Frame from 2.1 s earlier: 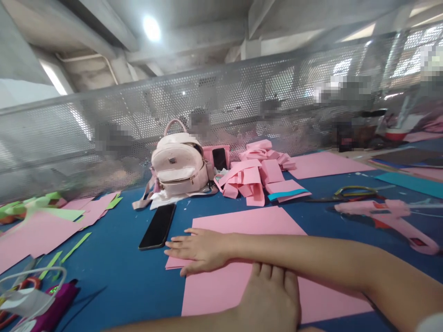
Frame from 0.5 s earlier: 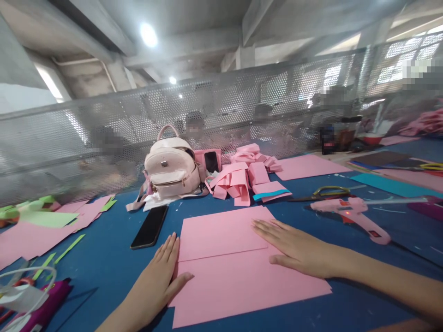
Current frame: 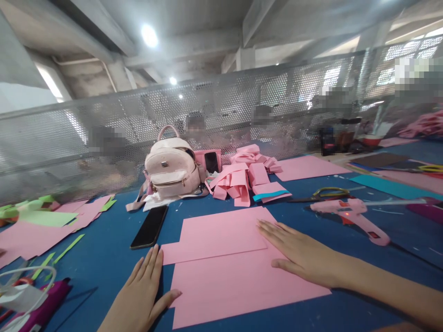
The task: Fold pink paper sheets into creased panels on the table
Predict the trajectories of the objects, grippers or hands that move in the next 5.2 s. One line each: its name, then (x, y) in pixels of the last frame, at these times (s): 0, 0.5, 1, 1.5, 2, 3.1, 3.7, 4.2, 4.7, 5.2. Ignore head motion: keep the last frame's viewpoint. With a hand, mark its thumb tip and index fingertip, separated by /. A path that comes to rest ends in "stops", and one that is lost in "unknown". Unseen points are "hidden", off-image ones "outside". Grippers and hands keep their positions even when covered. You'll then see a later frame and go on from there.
creased pink paper sheet: (215, 245) (213, 245) (224, 233) (227, 229) (230, 232) (216, 226) (219, 211) (216, 208) (221, 205) (235, 238)
left hand: (175, 289)/(164, 251) (165, 263)/(159, 258) (194, 240)/(198, 244) (202, 231)/(208, 221) (221, 243)/(229, 221) (190, 205)/(196, 206) (186, 196)/(186, 197) (188, 197)/(191, 196) (194, 200)/(196, 197) (213, 221)/(215, 220)
right hand: (272, 264)/(257, 229) (267, 257)/(256, 228) (248, 239)/(247, 236) (256, 209)/(254, 213) (244, 234)/(241, 226) (253, 225)/(249, 228) (261, 205)/(253, 210) (255, 198)/(249, 196) (252, 209)/(240, 200) (251, 221)/(244, 216)

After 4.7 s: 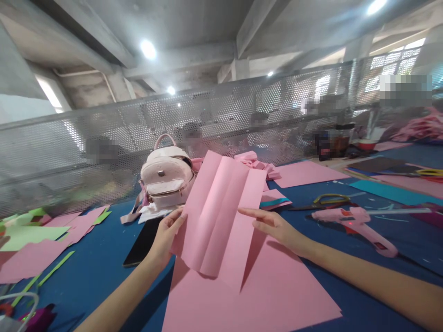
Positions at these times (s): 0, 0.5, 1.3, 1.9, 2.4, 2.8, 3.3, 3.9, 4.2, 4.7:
creased pink paper sheet: (219, 217) (235, 254) (231, 250) (229, 245) (231, 250) (232, 245) (231, 242) (234, 264) stops
left hand: (190, 213)/(192, 208) (210, 236)/(213, 233) (209, 241)/(212, 232) (207, 241)/(210, 234) (209, 239)/(209, 232) (212, 241)/(211, 225) (208, 234)/(211, 229) (207, 245)/(213, 242) (207, 245)/(215, 241) (199, 238)/(217, 227)
right hand: (251, 221)/(238, 211) (250, 233)/(243, 228) (250, 225)/(245, 228) (251, 223)/(245, 225) (252, 219)/(246, 198) (252, 224)/(243, 221) (252, 229)/(247, 228) (253, 225)/(244, 226) (262, 235)/(235, 234) (254, 247)/(230, 254)

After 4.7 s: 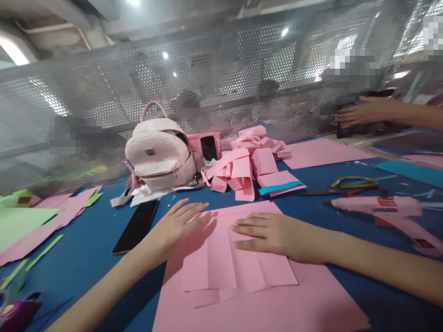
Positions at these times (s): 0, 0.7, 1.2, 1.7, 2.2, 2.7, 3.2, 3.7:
creased pink paper sheet: (235, 258) (238, 248) (235, 244) (237, 246) (238, 248) (237, 247) (236, 247) (240, 250)
left hand: (196, 229)/(218, 217) (233, 266)/(247, 236) (235, 268)/(238, 227) (234, 268)/(237, 229) unknown
right hand: (262, 241)/(233, 249) (265, 269)/(243, 271) (271, 276)/(249, 276) (276, 284)/(249, 279) (275, 283)/(249, 280) (276, 283)/(250, 279) (275, 274)/(256, 273) (283, 252)/(265, 263)

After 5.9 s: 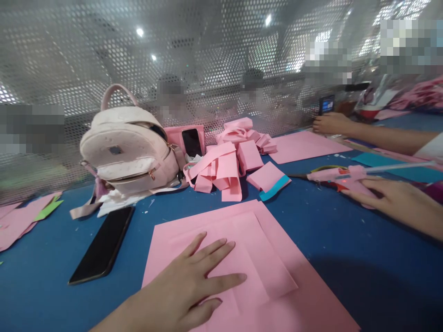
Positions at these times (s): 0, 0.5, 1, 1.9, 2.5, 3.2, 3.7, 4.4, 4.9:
creased pink paper sheet: (228, 265) (229, 265) (226, 267) (220, 259) stops
left hand: (216, 297)/(246, 277) (215, 297)/(245, 278) (214, 296)/(245, 279) (212, 300)/(241, 290) (210, 303)/(238, 295) stops

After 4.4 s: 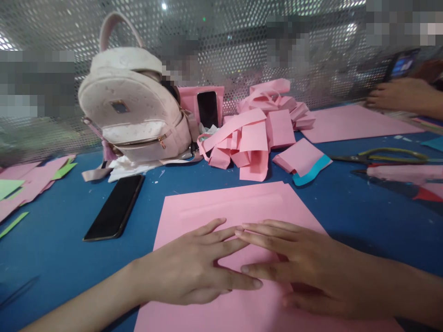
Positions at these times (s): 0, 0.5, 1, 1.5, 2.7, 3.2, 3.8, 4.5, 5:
creased pink paper sheet: (237, 243) (238, 242) (237, 244) (240, 244) (249, 249) (253, 252) stops
left hand: (226, 284)/(260, 283) (226, 285)/(260, 284) (231, 284)/(260, 283) (226, 282)/(265, 284) (262, 303)/(291, 289) (269, 314)/(298, 289) outside/(301, 284) (242, 266)/(295, 280) (234, 264)/(293, 279)
right hand: (283, 296)/(242, 270) (283, 297)/(241, 270) (292, 300)/(247, 269) (308, 300)/(257, 265) (288, 235)/(257, 236) (285, 221)/(261, 219) (288, 208)/(265, 202) (283, 220)/(259, 200) (281, 219)/(257, 201)

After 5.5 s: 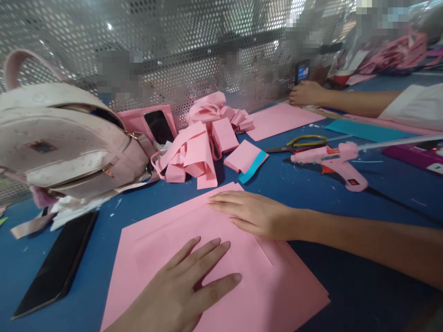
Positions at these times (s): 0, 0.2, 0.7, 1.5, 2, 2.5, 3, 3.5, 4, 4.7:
left hand: (194, 277)/(239, 274) (192, 278)/(240, 274) (206, 279)/(245, 274) (226, 273)/(277, 261) (228, 274)/(271, 255) (230, 274)/(270, 257) (228, 270)/(268, 260) (245, 279)/(257, 266) (242, 284)/(267, 261) (247, 296)/(273, 267)
right hand: (228, 219)/(206, 208) (229, 219)/(207, 207) (229, 219)/(207, 207) (230, 218)/(208, 209) (230, 217)/(208, 209) (231, 216)/(209, 208) (231, 217)/(209, 208) (231, 218)/(209, 208) (231, 217)/(208, 209) (250, 227)/(235, 220)

